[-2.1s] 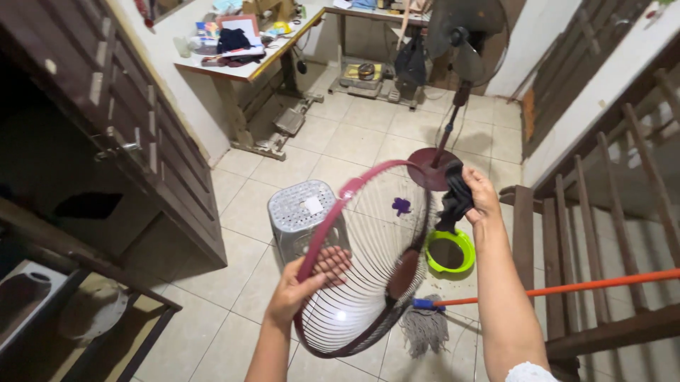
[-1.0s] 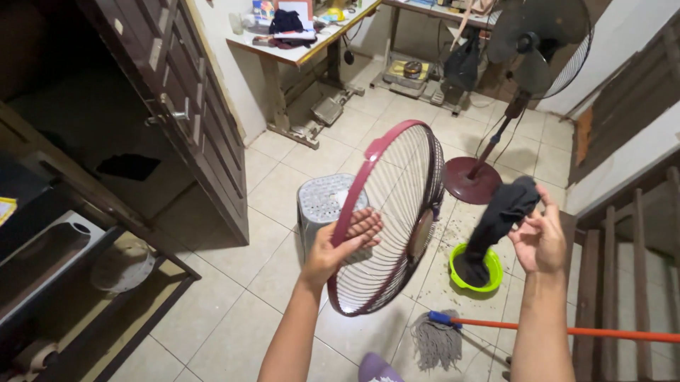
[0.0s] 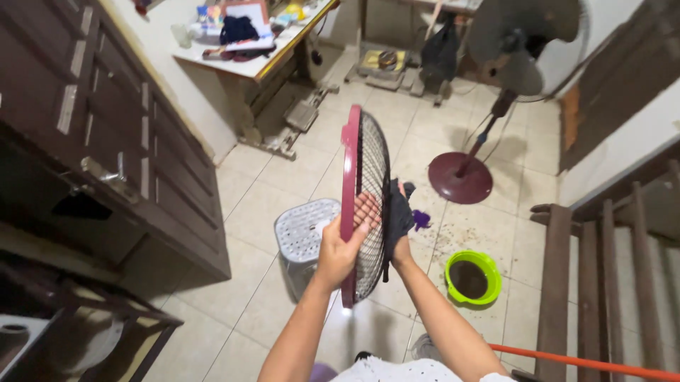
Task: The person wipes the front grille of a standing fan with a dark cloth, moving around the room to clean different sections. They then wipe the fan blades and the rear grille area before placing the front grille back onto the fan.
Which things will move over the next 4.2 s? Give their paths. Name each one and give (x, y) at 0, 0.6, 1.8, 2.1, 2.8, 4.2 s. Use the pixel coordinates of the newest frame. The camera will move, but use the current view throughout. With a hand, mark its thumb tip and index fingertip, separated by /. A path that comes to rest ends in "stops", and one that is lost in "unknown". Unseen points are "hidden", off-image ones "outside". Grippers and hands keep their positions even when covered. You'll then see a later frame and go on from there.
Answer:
maroon-rimmed front fan grille: (364, 205) (244, 142) (286, 74) (323, 80) (345, 109) (263, 118)
black cloth: (396, 221) (355, 168) (330, 136) (347, 134) (318, 163) (238, 115)
left hand: (366, 224)/(367, 200) (239, 147)/(244, 128) (293, 81)/(309, 75) (329, 94)/(344, 90) (312, 140)/(325, 152) (352, 108)/(368, 117)
right hand: (390, 211)/(387, 189) (358, 165)/(352, 163) (351, 121)/(338, 122) (370, 115)/(365, 119) (338, 160)/(338, 159) (240, 118)/(249, 134)

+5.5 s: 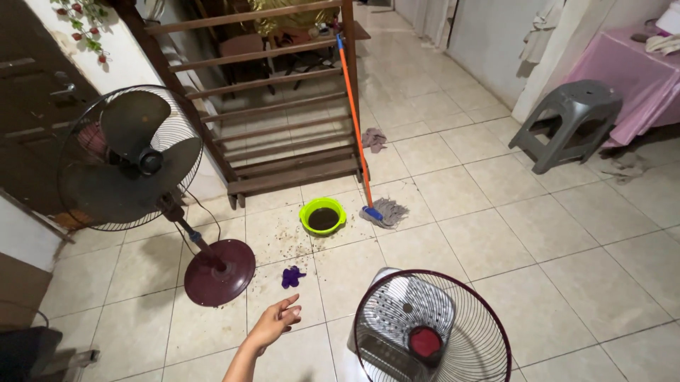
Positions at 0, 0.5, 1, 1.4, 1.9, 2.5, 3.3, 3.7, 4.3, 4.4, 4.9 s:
maroon-rimmed front fan grille: hidden hidden (422, 323) (421, 322) (421, 319) (415, 302) (415, 302) (415, 302) (415, 302) (415, 302) hidden
black cloth: hidden hidden hidden hidden hidden (361, 288) (269, 261) (197, 220) (172, 209) (174, 200) (182, 160)
left hand: (297, 310)/(296, 296) (298, 312)/(296, 300) (304, 310)/(304, 298) (325, 303)/(325, 279) (354, 290)/(348, 256) (347, 293)/(347, 280) (260, 242)/(262, 239) (195, 201)/(196, 197) (163, 175)/(163, 176) (163, 170)/(164, 170) (171, 148)/(169, 144)

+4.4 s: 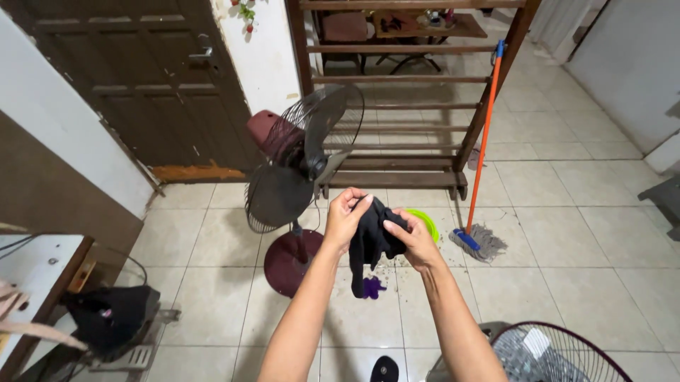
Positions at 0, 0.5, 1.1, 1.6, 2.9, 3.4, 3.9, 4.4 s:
black cloth: (373, 236) (387, 189) (342, 154) (320, 144) (343, 143) (336, 156) (334, 163) (329, 186)
left hand: (369, 199)/(368, 198) (369, 169)/(366, 164) (312, 143)/(296, 137) (298, 128)/(308, 115) (302, 135)/(302, 126) (295, 137)/(297, 131) (290, 135)/(296, 128) (290, 133)/(298, 123)
right hand: (390, 223)/(386, 215) (403, 167)/(392, 153) (340, 139)/(347, 128) (320, 155)/(312, 136) (342, 121)/(339, 100) (344, 128)/(342, 106) (341, 132)/(338, 109) (331, 147)/(325, 127)

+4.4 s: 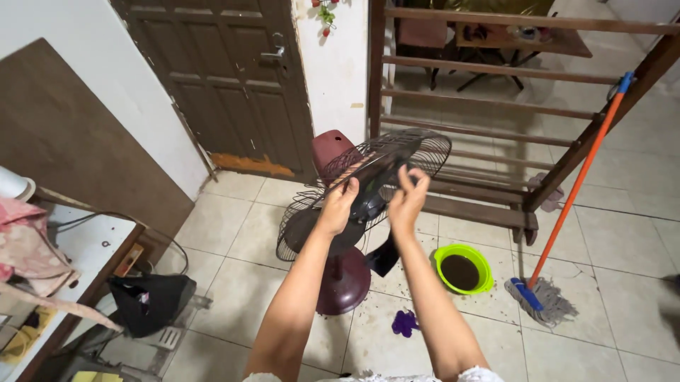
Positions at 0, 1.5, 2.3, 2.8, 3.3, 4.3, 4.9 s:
black cloth: (389, 239) (382, 199) (389, 204) (402, 177) (404, 195) (381, 214) (386, 201)
left hand: (356, 176)/(366, 163) (347, 178)/(361, 163) (347, 182)/(358, 166) (345, 183)/(357, 169) (343, 184)/(358, 170) (338, 185)/(351, 172) (351, 186)/(358, 170)
right hand: (398, 192)/(396, 168) (374, 216)/(365, 194) (397, 178)/(393, 157) (394, 177)/(390, 156) (410, 179)/(406, 154) (378, 190)/(369, 168) (381, 218)/(378, 192)

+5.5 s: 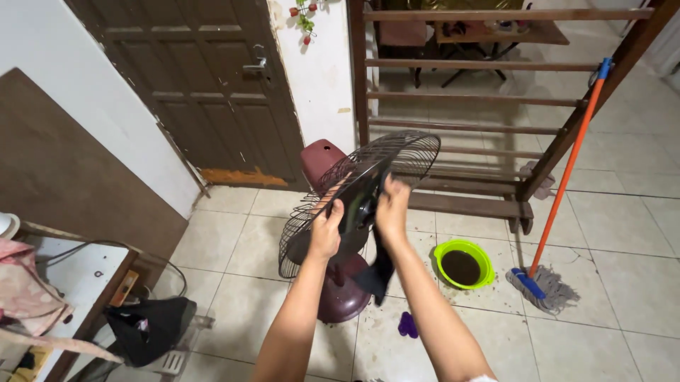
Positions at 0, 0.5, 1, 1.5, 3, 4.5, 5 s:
black cloth: (378, 255) (358, 300) (365, 237) (415, 279) outside (401, 173) (409, 172)
dark fan blades: (359, 207) (362, 215) (356, 214) (363, 212) (365, 229) (364, 210) (371, 213)
left hand: (341, 199)/(348, 181) (339, 202)/(348, 183) (330, 209)/(349, 185) (348, 213)/(342, 214) (368, 242)/(339, 224) (344, 221)/(341, 191) (348, 222)/(346, 192)
right hand: (383, 199)/(382, 179) (365, 258)/(358, 228) (371, 240)/(360, 219) (425, 274)/(417, 255) outside (392, 182)/(388, 160) (402, 188)/(401, 160)

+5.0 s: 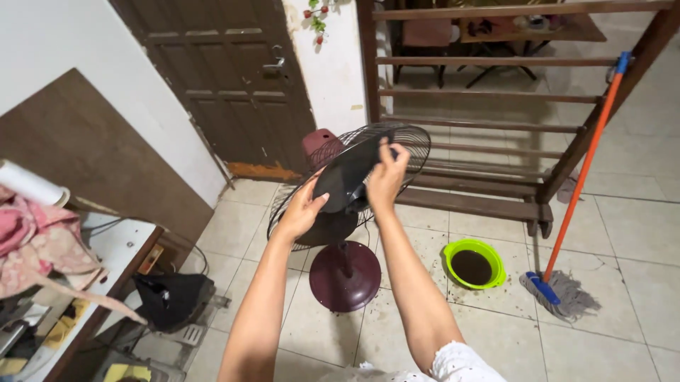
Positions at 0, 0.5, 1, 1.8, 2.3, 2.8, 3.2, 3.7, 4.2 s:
black cloth: (387, 154) (354, 184) (362, 210) (366, 206) (360, 206) (345, 196) (367, 191) (388, 218) (420, 226)
dark fan blades: (351, 191) (341, 191) (341, 194) (337, 191) (335, 193) (335, 191) (355, 190) (345, 192) (356, 194)
left hand: (328, 197)/(328, 171) (320, 188)/(320, 176) (310, 191)/(313, 184) (308, 191)/(317, 187) (309, 189)/(316, 183) (306, 191)/(316, 186) (336, 204)/(331, 187) (327, 200)/(324, 186) (318, 247)/(324, 253)
right hand: (381, 169)/(379, 143) (353, 192)/(345, 173) (349, 220)/(348, 193) (347, 201)/(341, 179) (344, 186)/(334, 169) (339, 186)/(327, 174) (375, 163)/(372, 150) (410, 183)/(390, 173) (431, 204)/(420, 190)

